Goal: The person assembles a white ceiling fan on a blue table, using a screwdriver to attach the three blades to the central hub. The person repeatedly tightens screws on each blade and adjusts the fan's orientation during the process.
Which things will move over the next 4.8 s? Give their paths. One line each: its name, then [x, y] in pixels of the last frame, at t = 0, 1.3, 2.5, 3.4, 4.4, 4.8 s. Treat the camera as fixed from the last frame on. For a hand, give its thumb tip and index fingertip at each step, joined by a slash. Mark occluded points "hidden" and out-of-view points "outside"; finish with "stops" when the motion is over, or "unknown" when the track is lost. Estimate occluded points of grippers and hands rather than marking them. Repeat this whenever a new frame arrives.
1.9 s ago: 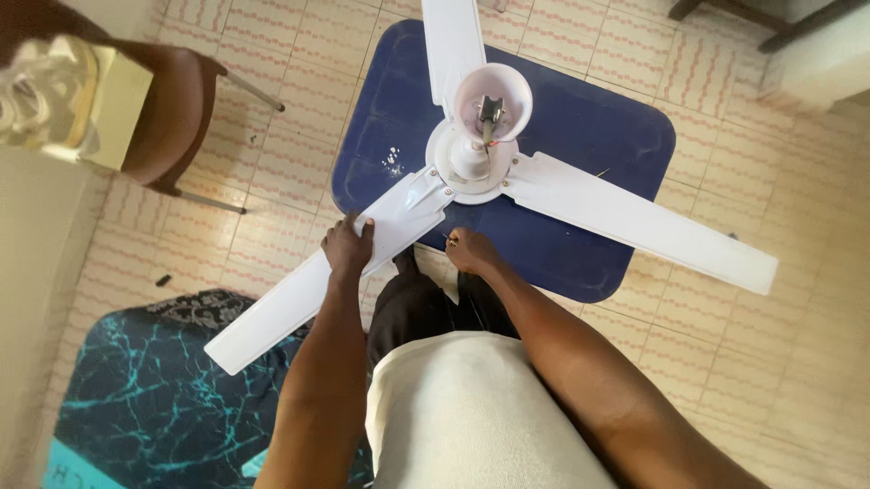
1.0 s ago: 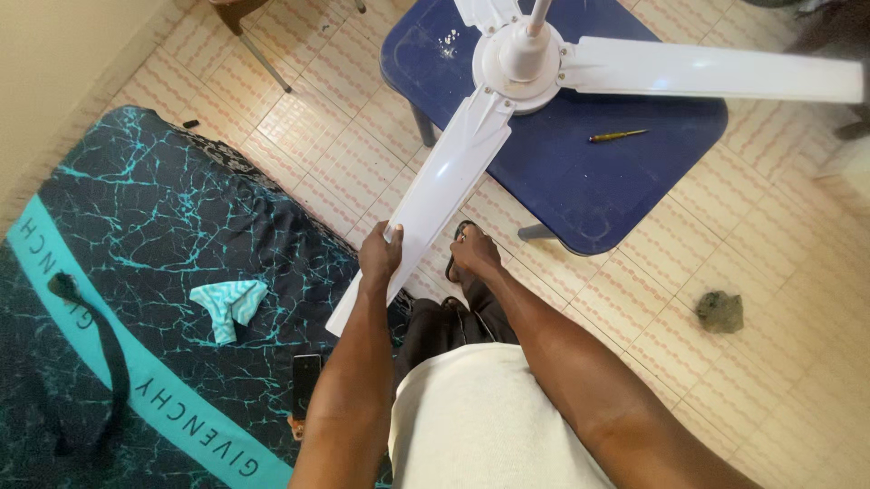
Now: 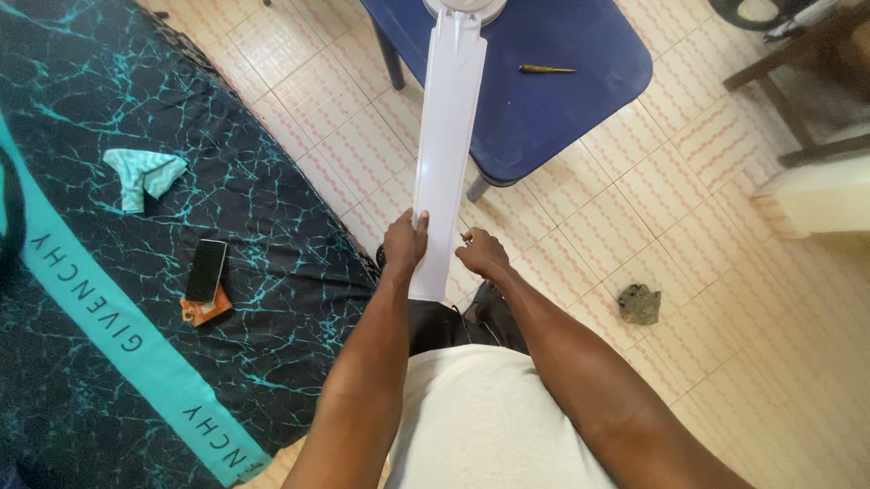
white three-blade ceiling fan: [465, 5] [432, 3] [432, 11] [443, 11] [443, 13] [446, 23]
black and yellow handled screwdriver: [466, 240] [419, 144] [416, 66] [407, 38] hidden hidden
left hand: [426, 212]/[411, 209] [415, 136]/[418, 141] [393, 40]/[390, 3] [406, 42]/[410, 17] [406, 43]/[413, 39] [408, 48]/[419, 43]
right hand: [459, 249]/[467, 238] [412, 149]/[417, 148] [415, 65]/[421, 65] [406, 39]/[408, 41] [404, 44]/[406, 49] [406, 48]/[407, 53]

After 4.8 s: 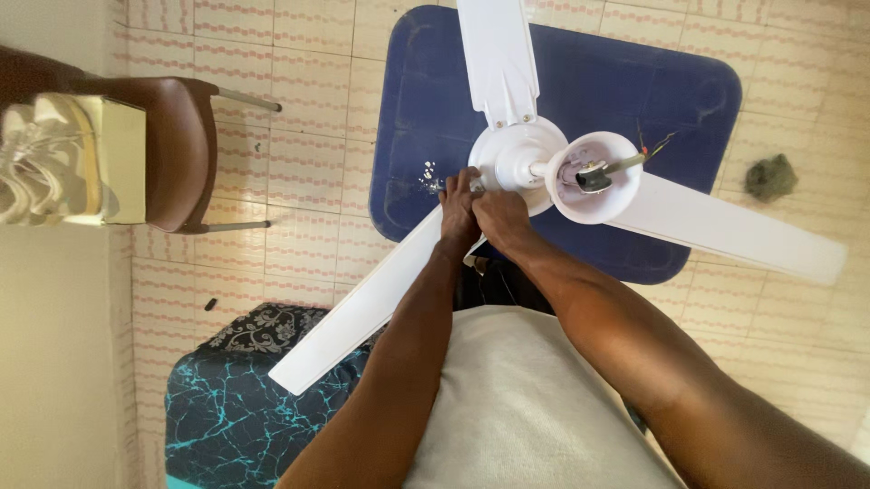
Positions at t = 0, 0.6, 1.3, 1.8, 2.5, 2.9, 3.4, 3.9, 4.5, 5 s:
black and yellow handled screwdriver: hidden hidden hidden hidden hidden [489, 212] [498, 204] [479, 197] hidden hidden
left hand: [486, 210]/[490, 194] [483, 210]/[489, 197] [480, 208]/[488, 197] [478, 210]/[487, 197] [482, 203]/[488, 201] [486, 211]/[486, 207] [477, 196]/[475, 186] [475, 197]/[474, 190] [467, 192]/[472, 186] [464, 198]/[473, 186]
right hand: [484, 211]/[487, 213] [483, 204]/[491, 205] [488, 205]/[498, 203] [489, 212]/[490, 210] [487, 206]/[494, 207] [496, 203]/[496, 205] [498, 205]/[510, 204] [486, 204]/[488, 199] [477, 199]/[479, 197] [475, 201]/[479, 198]

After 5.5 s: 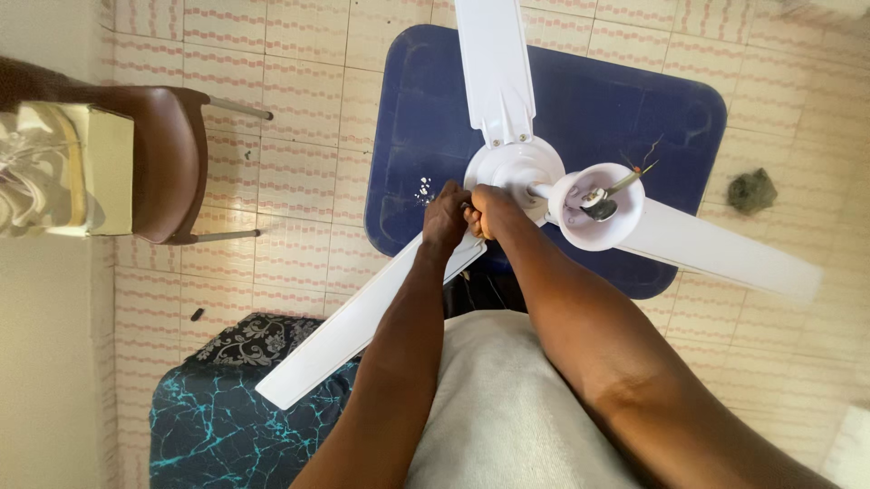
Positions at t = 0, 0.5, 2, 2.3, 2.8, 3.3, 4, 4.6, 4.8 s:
white three-blade ceiling fan: [514, 183] [513, 183] [516, 188] [523, 190] [527, 192] [537, 199] stops
black and yellow handled screwdriver: hidden hidden [484, 216] [497, 226] [503, 241] [544, 264] [627, 239] stops
thin yellow tester screwdriver: hidden hidden hidden hidden hidden [647, 194] [648, 189] [664, 215] [655, 219]
left hand: [467, 210]/[472, 203] [464, 207]/[467, 200] [474, 207]/[472, 205] [475, 204]/[473, 201] [486, 206]/[486, 201] [543, 247]/[535, 250] [621, 203]/[607, 203] [639, 225]/[629, 224] [628, 232]/[617, 229]
right hand: [470, 193]/[472, 205] [481, 221]/[480, 217] [486, 221]/[490, 221] [492, 231]/[490, 231] [496, 250]/[495, 243] [539, 256]/[534, 249] [621, 249]/[615, 241] [635, 232]/[624, 228] [628, 229]/[616, 228]

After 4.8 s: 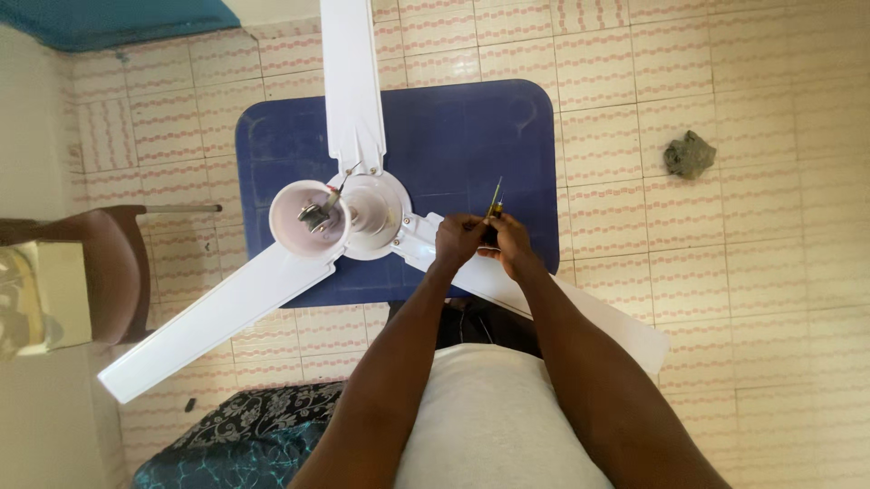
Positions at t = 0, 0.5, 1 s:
black and yellow handled screwdriver: [492, 231] [457, 243] [441, 273]
thin yellow tester screwdriver: [492, 202] [448, 230] [431, 257]
left hand: [486, 221]/[482, 222] [443, 229]/[459, 242] [443, 255]/[453, 266]
right hand: [489, 218]/[484, 221] [450, 247]/[445, 244] [439, 287]/[435, 291]

